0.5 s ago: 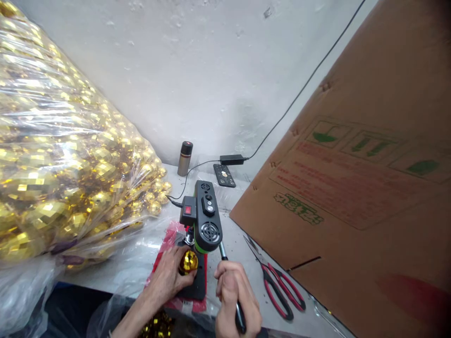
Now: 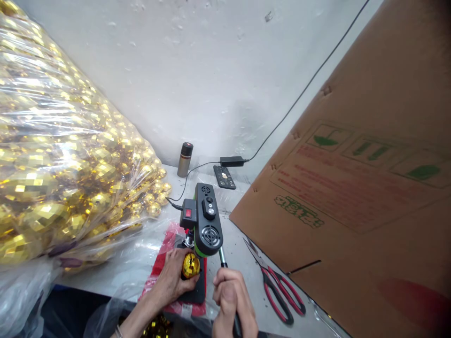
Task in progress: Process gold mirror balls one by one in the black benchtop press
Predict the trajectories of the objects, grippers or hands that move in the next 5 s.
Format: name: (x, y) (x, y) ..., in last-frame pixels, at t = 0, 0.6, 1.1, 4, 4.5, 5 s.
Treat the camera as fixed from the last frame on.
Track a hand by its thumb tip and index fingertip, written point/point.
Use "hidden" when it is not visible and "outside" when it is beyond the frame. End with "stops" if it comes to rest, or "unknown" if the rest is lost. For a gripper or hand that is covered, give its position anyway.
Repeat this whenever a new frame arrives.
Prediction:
gold mirror ball: hidden hidden hidden (148, 225) (153, 254) (167, 260)
left hand: (192, 276)/(192, 258) (191, 277)/(192, 259) (192, 277)/(195, 256) (154, 228)/(151, 224) (146, 245)/(157, 248) (171, 261)/(169, 249)

